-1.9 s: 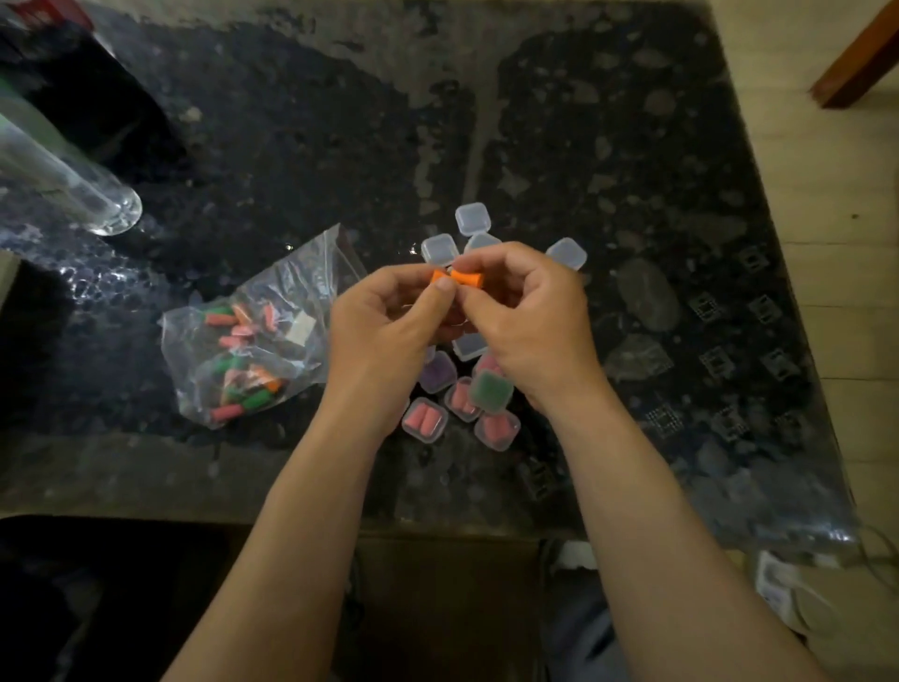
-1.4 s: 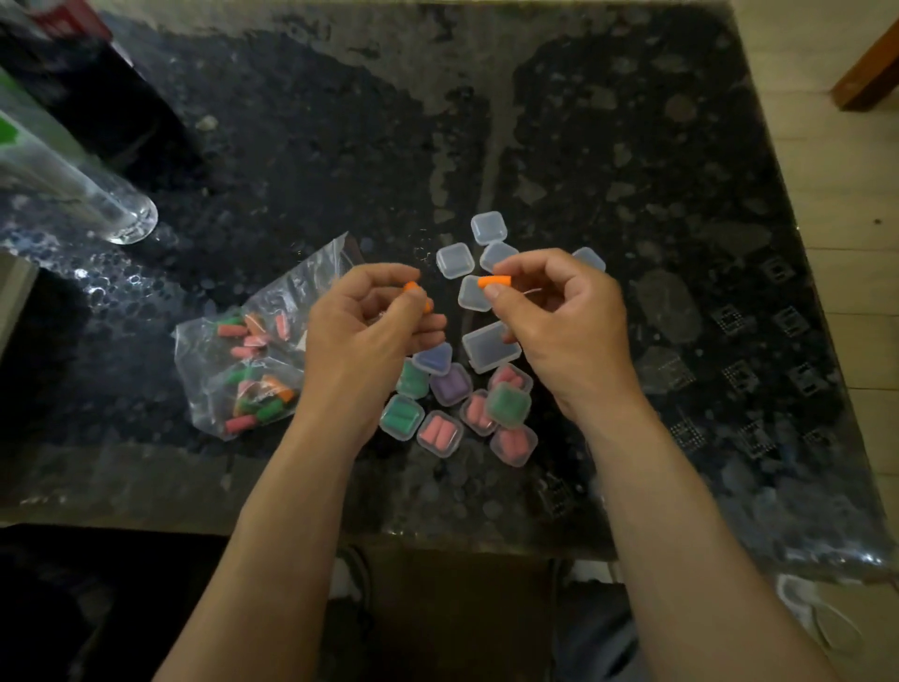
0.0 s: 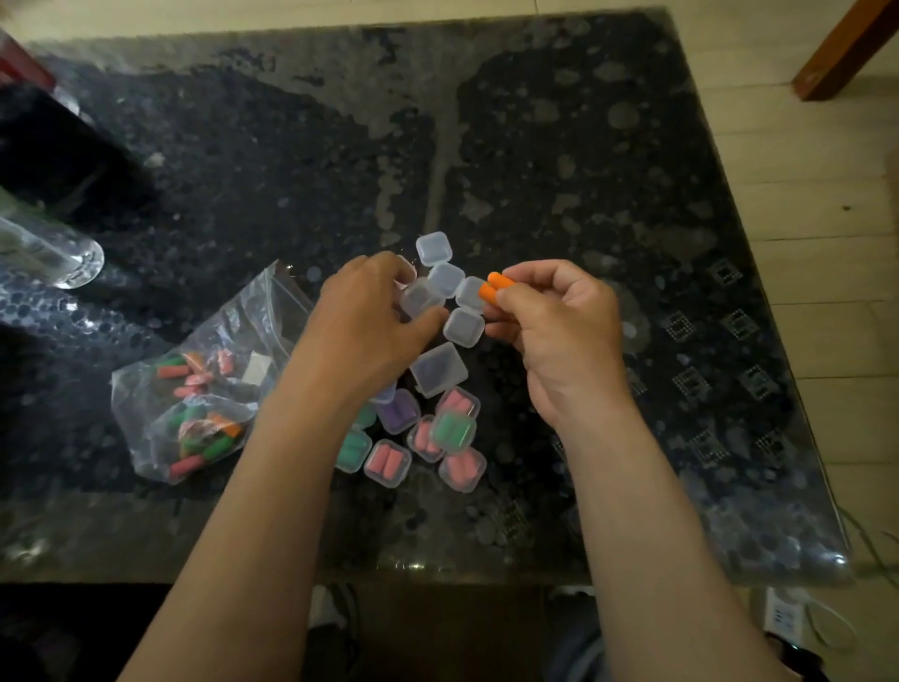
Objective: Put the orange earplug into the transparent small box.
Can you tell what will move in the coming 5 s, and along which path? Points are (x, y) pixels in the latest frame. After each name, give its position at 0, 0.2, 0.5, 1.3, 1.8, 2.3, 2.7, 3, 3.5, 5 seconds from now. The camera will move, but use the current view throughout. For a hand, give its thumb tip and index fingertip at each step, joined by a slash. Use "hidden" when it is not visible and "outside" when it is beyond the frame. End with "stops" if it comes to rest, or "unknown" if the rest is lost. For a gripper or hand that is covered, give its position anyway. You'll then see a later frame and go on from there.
orange earplug: (500, 281) (467, 296) (457, 337) (456, 345) (452, 343) (447, 341) (444, 339) (448, 320) (443, 319) (402, 331)
orange earplug: (489, 294) (457, 310) hidden hidden hidden hidden hidden hidden (409, 332) (388, 329)
small transparent box: (419, 297) (395, 319) (396, 331) (395, 335) (401, 333) (407, 329) (381, 336) (376, 334) (389, 336) (377, 342)
left hand: (438, 306)/(413, 279) (413, 331)/(396, 297) (414, 342)/(396, 300) (398, 355)/(399, 309) (387, 335)/(399, 311) (394, 340)/(402, 324) (338, 316)/(344, 299) (331, 318)/(344, 304) (362, 336)/(365, 303) (375, 339)/(379, 324)
right hand: (490, 286)/(498, 281) (465, 301)/(464, 293) (463, 352)/(440, 326) (403, 342)/(388, 331) (403, 316)/(401, 338) (402, 323)/(385, 316) (391, 343)/(375, 323) (452, 333)/(424, 313) (417, 322)/(410, 320) (406, 325)/(408, 317)

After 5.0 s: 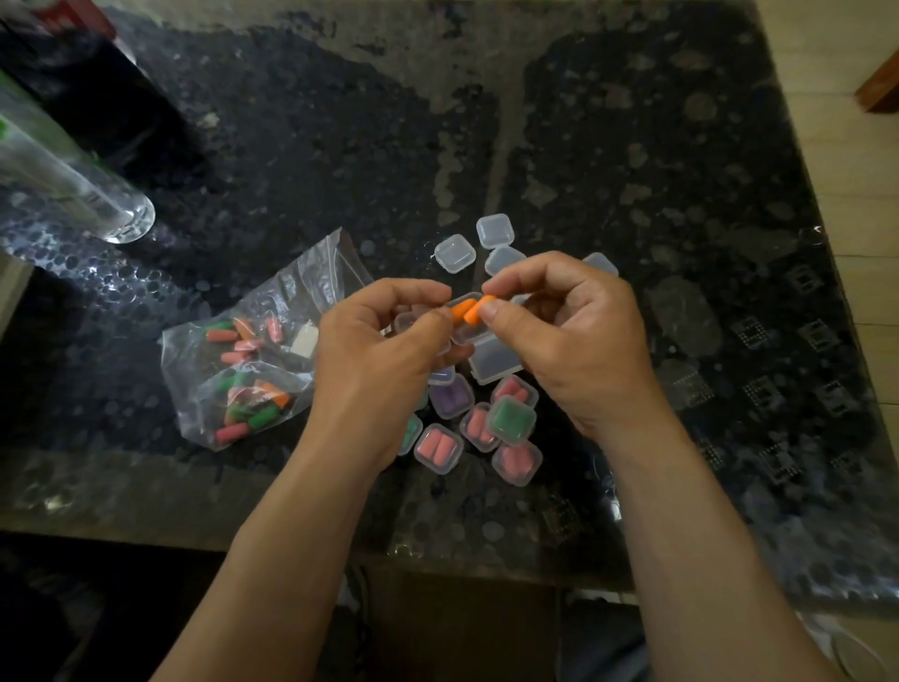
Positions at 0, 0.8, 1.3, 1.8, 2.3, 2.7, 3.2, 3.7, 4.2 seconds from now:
orange earplug: (478, 311) (459, 315) (467, 315) (474, 333) (478, 328) (466, 310) (466, 307) (469, 315) (469, 330)
small transparent box: (447, 321) (442, 322) (449, 312) (449, 325) (473, 316) (459, 316) (462, 306) (471, 306) (467, 316)
left hand: (443, 318)/(451, 302) (443, 317)/(456, 300) (442, 316)/(448, 295) (457, 328)/(464, 298) (466, 310)/(470, 293) (467, 319)/(446, 289) (455, 299)/(455, 282) (472, 310)/(463, 283) (471, 308)/(450, 284)
right hand: (481, 305)/(486, 296) (466, 311)/(465, 260) (471, 308)/(483, 302) (478, 310)/(467, 300) (484, 299)/(479, 308) (471, 312)/(460, 303) (485, 306)/(466, 283) (475, 315)/(474, 286) (476, 312)/(467, 299)

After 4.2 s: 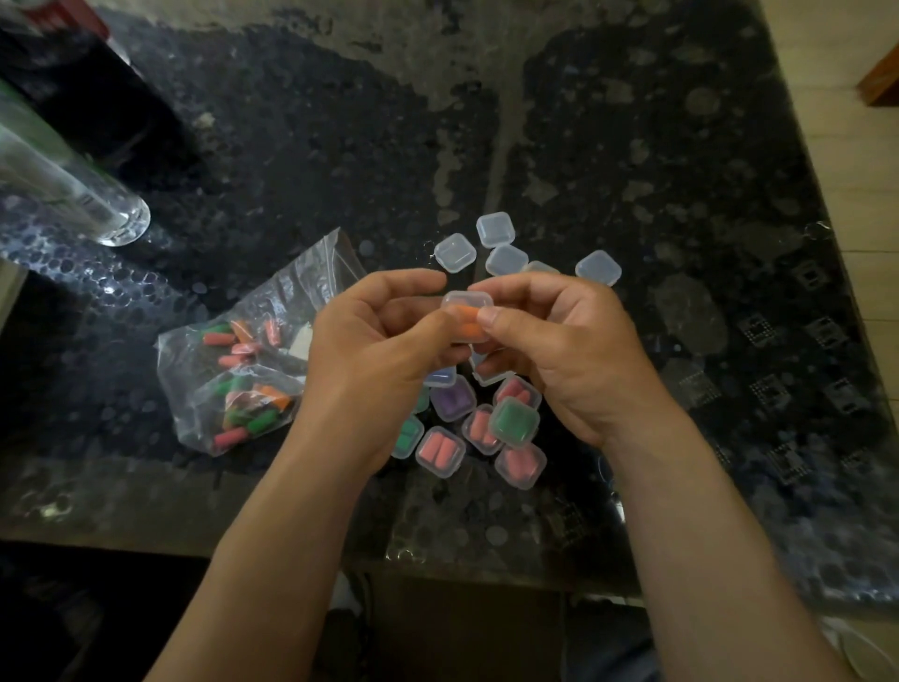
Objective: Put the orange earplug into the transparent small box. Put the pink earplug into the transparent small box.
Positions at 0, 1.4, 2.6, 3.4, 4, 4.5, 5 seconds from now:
orange earplug: (471, 330) (459, 510) stops
orange earplug: (466, 314) (450, 495) stops
small transparent box: (468, 316) (455, 502) stops
clear plastic bag of earplugs: (253, 354) (253, 354) (286, 373) (353, 353) (358, 355) (367, 354) (338, 356)
pink earplug: hidden hidden hidden hidden hidden (337, 333) (360, 340)
left hand: (472, 309)/(451, 284) (306, 291)/(324, 272) (253, 361)/(245, 372) (318, 341)/(317, 337) (325, 357)/(327, 344) (341, 356)/(334, 332) (271, 348)/(267, 342)
right hand: (478, 312)/(468, 300) (431, 407)/(424, 417) (324, 383)/(309, 368) (305, 342)/(311, 324) (315, 354)/(333, 343) (318, 350)/(333, 347) (357, 345)/(354, 336)

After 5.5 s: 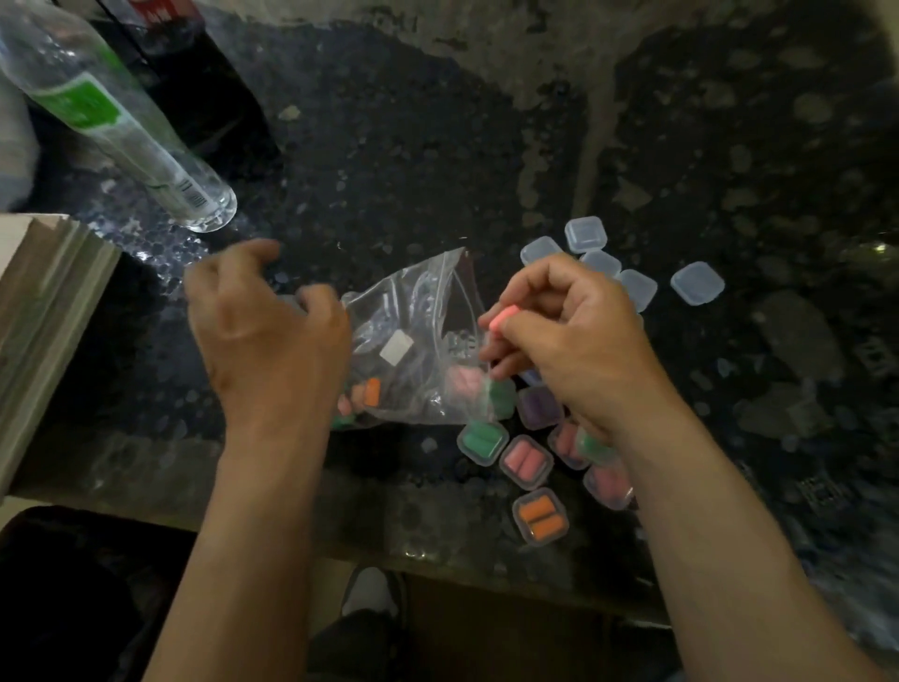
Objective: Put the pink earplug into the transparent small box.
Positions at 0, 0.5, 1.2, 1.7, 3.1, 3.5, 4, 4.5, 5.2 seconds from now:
clear plastic bag of earplugs: (398, 347) (330, 358) stops
pink earplug: (503, 318) (660, 286) hidden hidden (609, 297) (556, 320) (572, 305) stops
pink earplug: (496, 326) (662, 275) hidden hidden hidden (631, 317) (638, 313) (618, 271) (557, 299)
small transparent box: (618, 324) (618, 324) (598, 292) (532, 291) (526, 305) (553, 304) (550, 309) (543, 309) (542, 302)
left hand: (303, 287)/(273, 244) (599, 325)/(598, 303) (614, 313)/(597, 280) (528, 286)/(528, 253) (494, 264)/(504, 268) (527, 281)/(536, 278) (555, 305)/(561, 281) (542, 312)/(541, 288) (539, 308)/(542, 283)
right hand: (507, 321)/(504, 312) (668, 282)/(664, 263) (670, 300)/(656, 295) (546, 291)/(542, 319) (605, 297)/(577, 284) (552, 306)/(571, 310) (557, 303)/(599, 313) (602, 279)/(617, 261) (607, 313)/(574, 295)

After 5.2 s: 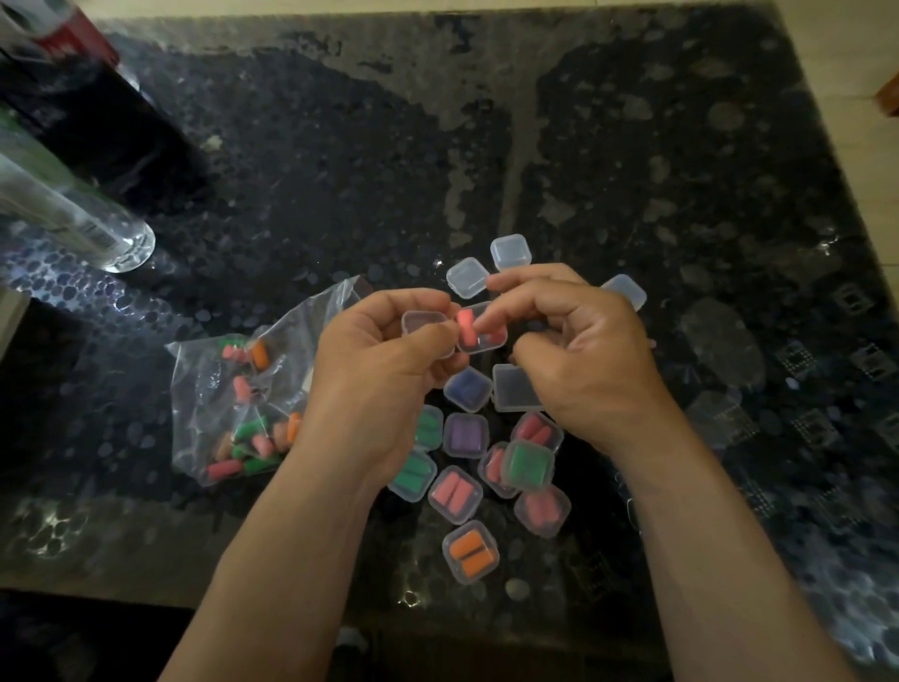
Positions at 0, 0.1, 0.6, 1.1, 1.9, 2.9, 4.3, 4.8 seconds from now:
clear plastic bag of earplugs: (260, 394) (260, 394) (260, 394) (260, 394) (260, 394) (318, 379) (400, 378) (409, 376)
pink earplug: (487, 335) (482, 329) (514, 323) (484, 333) (451, 455) stops
pink earplug: (466, 326) (466, 327) (496, 325) (470, 330) (440, 446) stops
small transparent box: (457, 329) (456, 329) (485, 325) (475, 336) (445, 450) stops
left hand: (454, 335)/(453, 310) (450, 332)/(451, 306) (450, 309)/(472, 294) (483, 342)/(479, 310) (399, 309)/(421, 290) (199, 392)/(193, 391) (280, 356)/(291, 340) (310, 380)/(297, 367)
right hand: (519, 337)/(476, 324) (524, 327)/(481, 304) (522, 309)/(493, 308) (490, 329)/(475, 325) (479, 375)/(474, 388) (331, 406)/(292, 392) unknown

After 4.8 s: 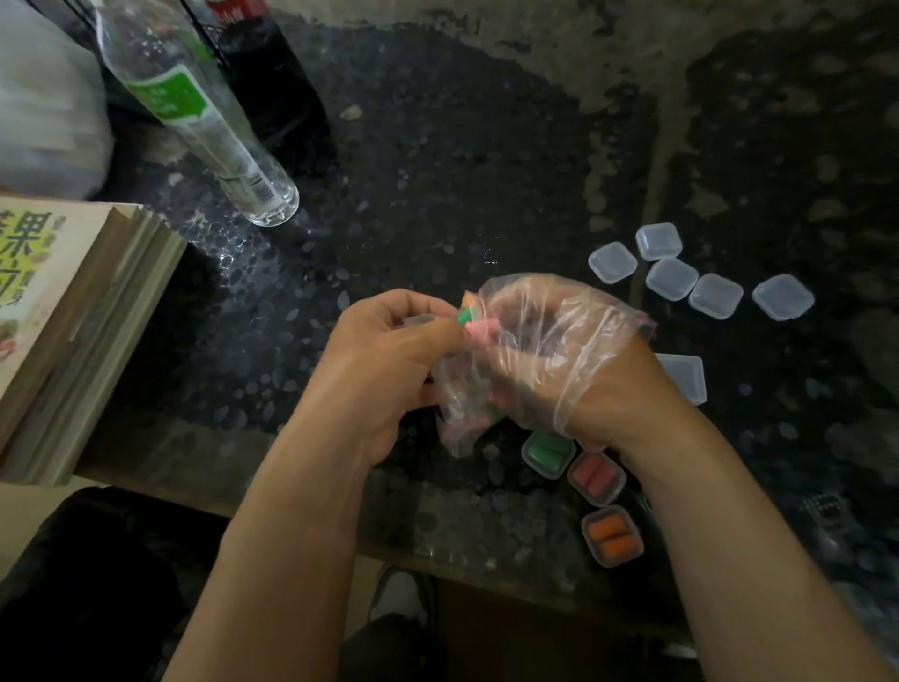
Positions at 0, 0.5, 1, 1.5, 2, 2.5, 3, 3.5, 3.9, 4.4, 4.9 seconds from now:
clear plastic bag of earplugs: (520, 359) (485, 357) (466, 350) (370, 354) stops
pair of pink earplugs: hidden (503, 328) (551, 311) (795, 279) (862, 277) (778, 281) (645, 332) (646, 313) (647, 298) (682, 314) hidden
small transparent box: (715, 295) (715, 295) (715, 295) (715, 295) (714, 288) (712, 278) (569, 296) (576, 294) (599, 284) (570, 289) (609, 304)
left hand: (467, 344)/(461, 329) (393, 319)/(395, 310) (403, 263)/(396, 225) (683, 302)/(703, 272) (707, 314)/(718, 321) (728, 268)/(741, 269) (589, 326)/(573, 275) (583, 312)/(582, 261) (599, 256)/(591, 249) (533, 264)/(538, 268) (592, 299)/(605, 278)

